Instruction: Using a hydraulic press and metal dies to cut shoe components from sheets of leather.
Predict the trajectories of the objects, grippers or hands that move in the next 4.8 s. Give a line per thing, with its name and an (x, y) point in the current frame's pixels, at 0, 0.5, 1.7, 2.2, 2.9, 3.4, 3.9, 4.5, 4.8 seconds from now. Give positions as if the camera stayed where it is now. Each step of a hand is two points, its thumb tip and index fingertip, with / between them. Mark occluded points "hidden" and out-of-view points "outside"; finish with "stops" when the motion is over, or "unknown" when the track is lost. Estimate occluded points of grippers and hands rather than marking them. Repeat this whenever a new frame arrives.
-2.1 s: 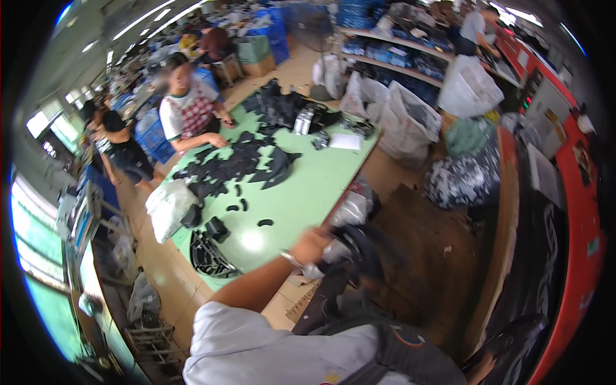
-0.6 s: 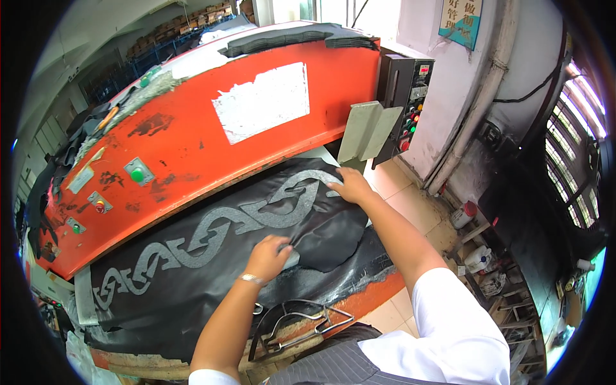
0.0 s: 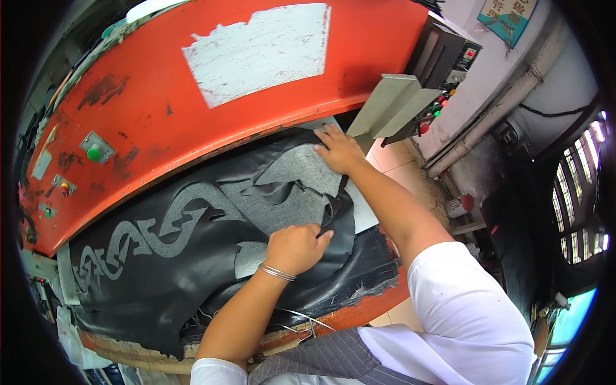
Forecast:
black leather offcut with jagged edge: (193, 279) (192, 319) (130, 306) (104, 327) (114, 325) (102, 322) (86, 356) hidden hidden
left hand: (331, 234)/(310, 244) (204, 333)/(194, 343) (150, 283)/(141, 272) (94, 344)/(92, 347) (98, 304)/(90, 290) (89, 309)/(86, 304) unknown
right hand: (316, 148)/(318, 130) (323, 152)/(323, 137) (142, 245)/(144, 218) (145, 242)/(148, 211) (100, 276)/(97, 257) (86, 265)/(86, 247) (84, 269)/(85, 249) unknown

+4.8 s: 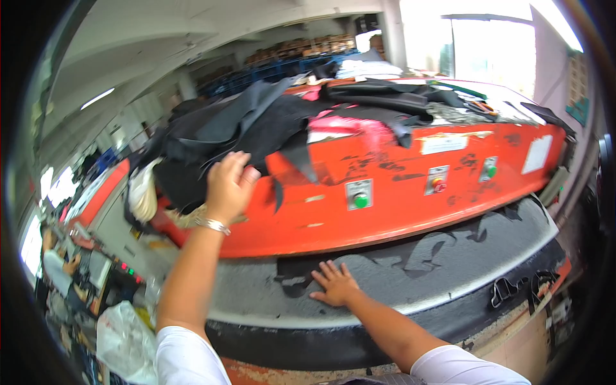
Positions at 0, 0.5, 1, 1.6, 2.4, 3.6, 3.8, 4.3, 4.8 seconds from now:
large black leather sheet: (399, 253) (399, 253) (399, 253) (399, 253) (399, 253) (391, 250) (389, 254) (387, 255) (413, 260)
small black leather scrap: hidden (145, 220) (111, 173) (151, 153) (151, 153) hidden hidden hidden hidden
cream fabric bundle: (143, 193) (143, 193) (143, 193) (141, 176) (148, 175) (148, 175) (148, 175) hidden hidden
left hand: (256, 175)/(247, 156) (178, 244)/(160, 250) (117, 188)/(120, 184) (148, 187)/(136, 167) outside (275, 270)/(271, 279) (272, 274)/(265, 282) (270, 287)/(263, 295) (259, 310)/(243, 310)

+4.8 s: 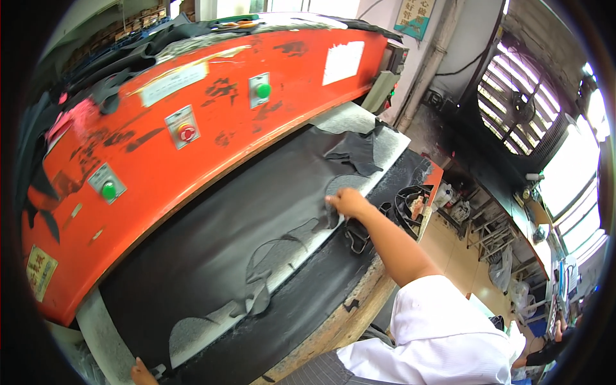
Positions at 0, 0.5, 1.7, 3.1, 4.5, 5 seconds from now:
large black leather sheet: (236, 231) (260, 202) (269, 204) (256, 225) stops
large crescent-shaped metal die: (412, 206) (412, 206) (412, 206) (429, 197) (166, 325) (153, 334)
left hand: (141, 360)/(135, 366) (189, 299)/(172, 297) (204, 284)/(184, 281) (223, 289)/(200, 287) (144, 356)/(132, 346) (140, 350)/(126, 340)
right hand: (326, 198)/(337, 200) (350, 157)/(348, 152) (399, 130)/(406, 129) (410, 213)/(401, 193) (201, 357)/(197, 355) (183, 343)/(169, 337)

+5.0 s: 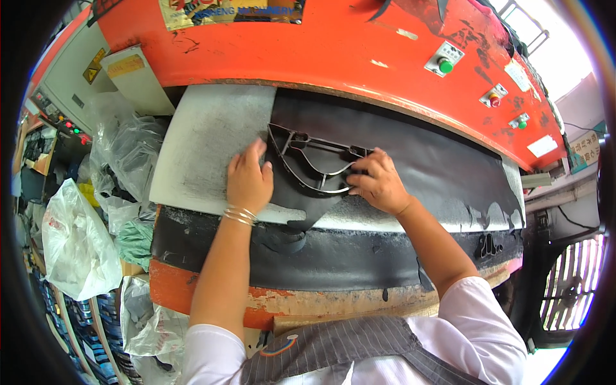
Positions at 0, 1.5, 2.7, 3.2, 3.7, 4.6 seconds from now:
large crescent-shaped metal die: (316, 161) (320, 142) stops
small wavy metal die: (489, 245) (489, 245) (489, 245) (489, 245) (496, 217) (491, 223)
sliding press table with white cutting board: (361, 231) (361, 231) (361, 231) (412, 225) (506, 214) (480, 191)
left hand: (266, 163)/(258, 139) (364, 169)/(361, 155) (368, 295)/(359, 294) (347, 307)/(339, 314) (429, 252)/(419, 244) (488, 193)/(489, 183)
right hand: (354, 195)/(352, 179) (533, 161)/(530, 159) (521, 218)/(549, 198) (380, 323)/(376, 305) (509, 238)/(511, 233) (524, 212)/(517, 222)

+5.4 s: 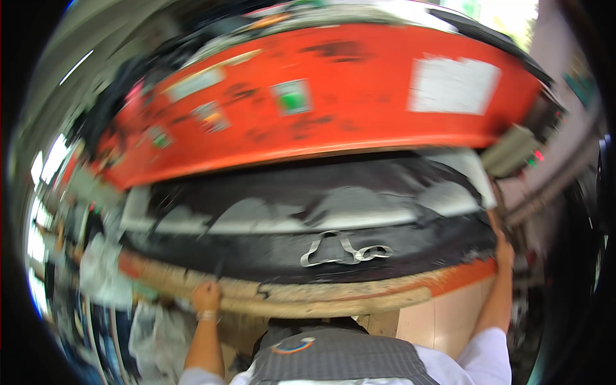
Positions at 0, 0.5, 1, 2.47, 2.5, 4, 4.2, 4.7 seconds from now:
large black leather sheet: (294, 188) (254, 189) (211, 180) stops
large crescent-shaped metal die: (178, 197) (178, 197) (178, 206) (213, 189) (212, 189) hidden hidden hidden
sliding press table with white cutting board: (303, 234) (265, 240) (227, 238) (227, 238) (227, 238) (227, 238) (227, 238) (251, 200)
left hand: (218, 278)/(216, 279) (230, 297)/(227, 301) (164, 228)/(161, 221) (167, 201)/(167, 199) (168, 201)/(167, 199) (163, 151)/(161, 156) (168, 173)/(165, 180) (177, 237)/(175, 230)
right hand: (507, 240)/(508, 245) (493, 203)/(498, 199) (163, 211)/(157, 210) (196, 188)/(204, 177) (196, 193)/(204, 177) (285, 78)/(321, 76) (270, 99)/(302, 89) (151, 234)/(148, 217)

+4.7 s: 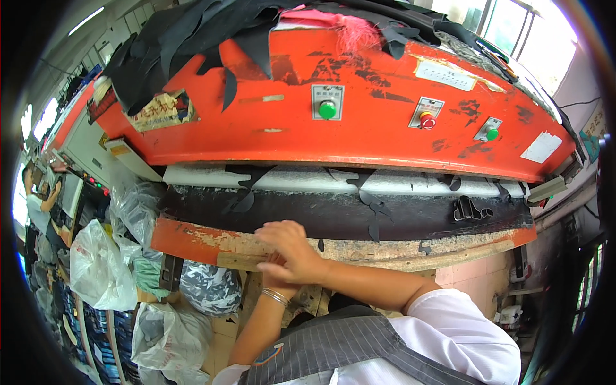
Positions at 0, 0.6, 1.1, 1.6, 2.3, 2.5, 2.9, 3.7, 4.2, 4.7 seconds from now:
large crescent-shaped metal die: hidden (282, 189) (249, 279) (337, 210) (368, 204) (373, 200) (373, 203) hidden hidden (374, 189)
sliding press table with white cutting board: (351, 200) (355, 258) (355, 258) (355, 258) (355, 258) (355, 258) (355, 258) (355, 258) (361, 204) (371, 251)
left hand: (305, 256)/(300, 245) (273, 305)/(273, 305) (224, 263)/(252, 267) (315, 227)/(329, 223) (344, 233)/(325, 207) (346, 231)/(328, 205) (345, 232)/(328, 207) (356, 162)/(341, 178) (377, 274)/(367, 276) (376, 266)/(367, 261)
right hand: (268, 258)/(266, 226) (304, 207)/(317, 173) (286, 271)/(264, 252) (353, 263)/(350, 227) (392, 229)/(393, 201) (391, 228)/(399, 209) (392, 227)/(401, 215) (494, 152)/(510, 145) (394, 286)/(396, 270) (361, 218)/(355, 214)

